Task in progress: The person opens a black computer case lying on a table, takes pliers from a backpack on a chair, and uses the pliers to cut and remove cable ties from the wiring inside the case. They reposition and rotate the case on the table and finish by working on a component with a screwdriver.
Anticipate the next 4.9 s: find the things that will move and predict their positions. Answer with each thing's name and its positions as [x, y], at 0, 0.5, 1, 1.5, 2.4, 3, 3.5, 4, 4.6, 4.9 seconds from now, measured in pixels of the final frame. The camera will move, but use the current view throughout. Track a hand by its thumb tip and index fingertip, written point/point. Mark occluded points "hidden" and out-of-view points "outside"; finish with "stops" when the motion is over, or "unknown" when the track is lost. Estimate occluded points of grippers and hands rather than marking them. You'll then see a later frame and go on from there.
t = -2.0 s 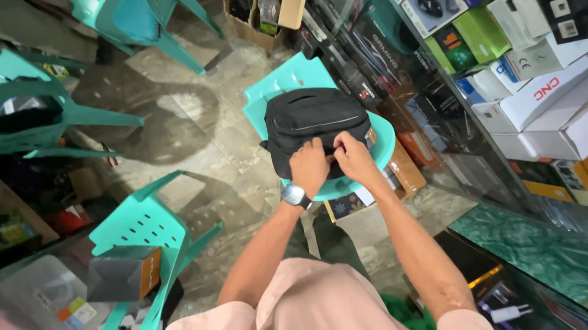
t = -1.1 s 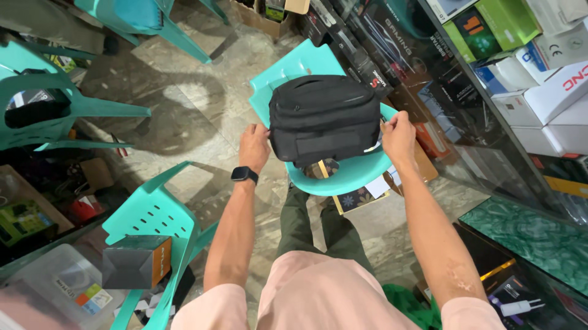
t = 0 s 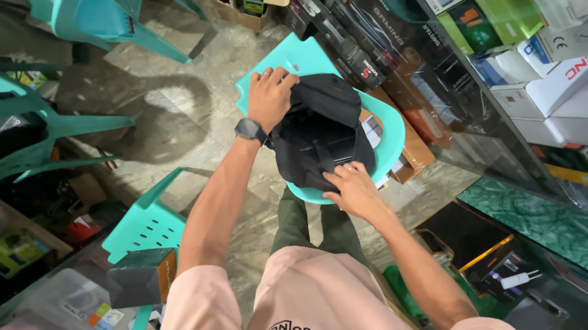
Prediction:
black backpack: [322, 131] [322, 127] [324, 125] [332, 135] [330, 148] [330, 144] [322, 133] [329, 117] [327, 116] [332, 112]
left hand: [286, 89]/[294, 83] [297, 110]/[301, 102] [288, 135]/[302, 120] [307, 152]/[299, 123] [316, 161]/[300, 134] [319, 165]/[287, 121] [282, 117]/[265, 84] [296, 116]/[280, 85] [305, 69]/[285, 61] [346, 95]/[328, 67]
right hand: [325, 197]/[324, 174] [323, 184]/[323, 160] [325, 179]/[325, 153] [326, 187]/[329, 158] [344, 186]/[330, 161] [346, 187]/[331, 166] [352, 199]/[339, 180] [326, 143]/[315, 131] [326, 157]/[318, 154] [346, 112]/[344, 98]

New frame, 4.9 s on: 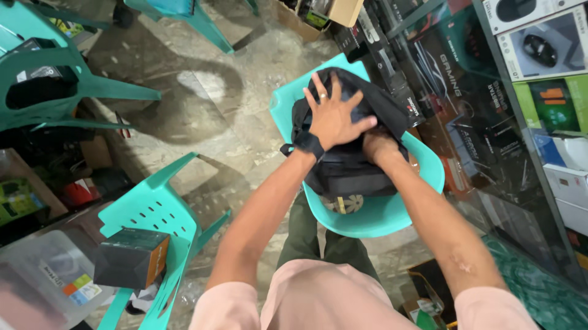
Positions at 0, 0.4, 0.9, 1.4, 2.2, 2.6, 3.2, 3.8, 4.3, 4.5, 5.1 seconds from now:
black backpack: [351, 134] [353, 127] [349, 139] [352, 140] [347, 150] [345, 161] [350, 154] [351, 132] [351, 133] [349, 142] [338, 143]
black and grey pliers: hidden hidden hidden hidden [361, 134] [422, 153] [330, 115] [333, 86] [329, 88] [324, 95] [277, 237]
left hand: [370, 122]/[359, 90] [357, 108]/[362, 79] [328, 125]/[353, 98] [336, 137]/[364, 106] [326, 139]/[307, 123] [363, 171]/[360, 166] [335, 110]/[336, 125] [339, 80]/[338, 101] [335, 86]/[339, 99] [331, 98]/[335, 102] [284, 241]/[292, 228]
right hand: [364, 138]/[365, 123] [372, 127]/[373, 107] [362, 147]/[362, 145] [365, 137]/[362, 125] [371, 145]/[393, 156] [438, 180]/[457, 192] [381, 158]/[371, 144] [371, 139]/[375, 133] [367, 134]/[370, 127] [358, 140]/[361, 133] [408, 231]/[413, 217]

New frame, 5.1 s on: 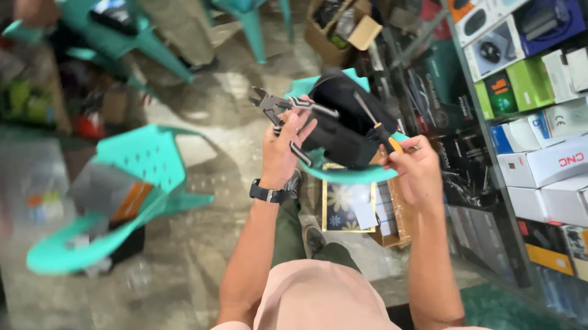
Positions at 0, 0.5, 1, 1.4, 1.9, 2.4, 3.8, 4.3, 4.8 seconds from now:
black and grey pliers: [287, 117] [147, 300] outside outside outside outside outside outside outside
black and yellow screwdriver: [380, 128] [177, 293] outside outside outside outside outside outside outside
left hand: [292, 118]/[300, 116] [143, 319]/[148, 275] outside outside outside outside outside outside outside
right hand: [390, 154]/[395, 142] [204, 310]/[181, 292] outside outside outside outside outside outside outside

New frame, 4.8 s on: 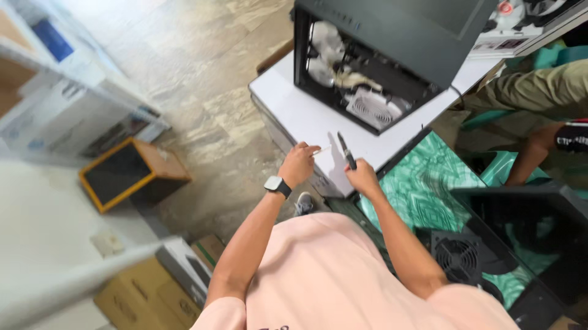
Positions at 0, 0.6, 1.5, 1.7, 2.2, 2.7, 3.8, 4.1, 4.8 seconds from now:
black and grey pliers: [348, 156] [345, 156] [350, 161] [350, 156] [351, 156] [326, 136] [331, 124] stops
black and yellow screwdriver: [312, 155] [324, 137] stops
left hand: [310, 158]/[320, 151] [326, 136]/[334, 133] [328, 92]/[331, 92] [328, 90]/[332, 90] [323, 91]/[328, 93] [328, 92]/[330, 94] [329, 87]/[331, 87] [332, 87]/[330, 87] [332, 91]/[334, 89]
right hand: [343, 166]/[343, 165] [341, 169]/[355, 155] [341, 174]/[343, 171] [342, 166]/[354, 158] [345, 164]/[353, 163] [318, 161]/[316, 151] [326, 148]/[322, 132] [330, 143]/[328, 131] [331, 143]/[327, 132]

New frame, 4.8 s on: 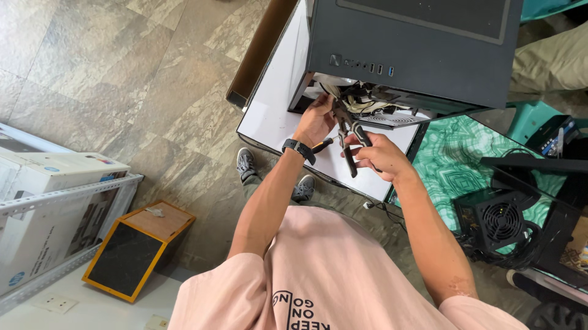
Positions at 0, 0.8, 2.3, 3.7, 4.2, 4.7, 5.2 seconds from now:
black and grey pliers: [349, 133] [353, 136] [352, 149] [348, 138] [348, 139] [347, 134] [348, 132]
right hand: [358, 155]/[347, 143] [355, 150]/[353, 145] [354, 162]/[348, 162] [350, 145]/[342, 150] [351, 146]/[351, 153] [343, 143]/[341, 152] [343, 144]/[342, 149]

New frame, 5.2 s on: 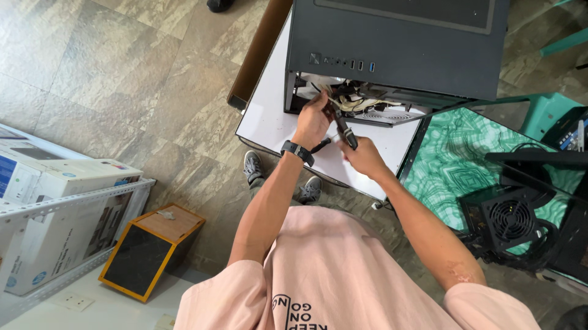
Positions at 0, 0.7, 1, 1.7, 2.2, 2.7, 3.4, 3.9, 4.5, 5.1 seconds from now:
black and grey pliers: [345, 131] [342, 134] [342, 131] [348, 129] [338, 143] [352, 146] [356, 142] [349, 143] [336, 139] [340, 142]
left hand: [324, 90]/[334, 90] [324, 92]/[334, 90] [324, 92]/[334, 91] [327, 91]/[335, 92] [327, 92]/[335, 93] [333, 104]/[336, 103] [328, 101]/[330, 107] [315, 120]/[314, 122] [311, 119]/[315, 125] [319, 113]/[324, 110]
right hand: [339, 143]/[339, 149] [340, 141]/[334, 151] [338, 140]/[338, 153] [341, 140]/[342, 139] [331, 154]/[340, 160] [346, 158]/[347, 160] [351, 155]/[355, 160] [355, 145]/[346, 162] [348, 134]/[337, 153] [339, 141]/[331, 155]

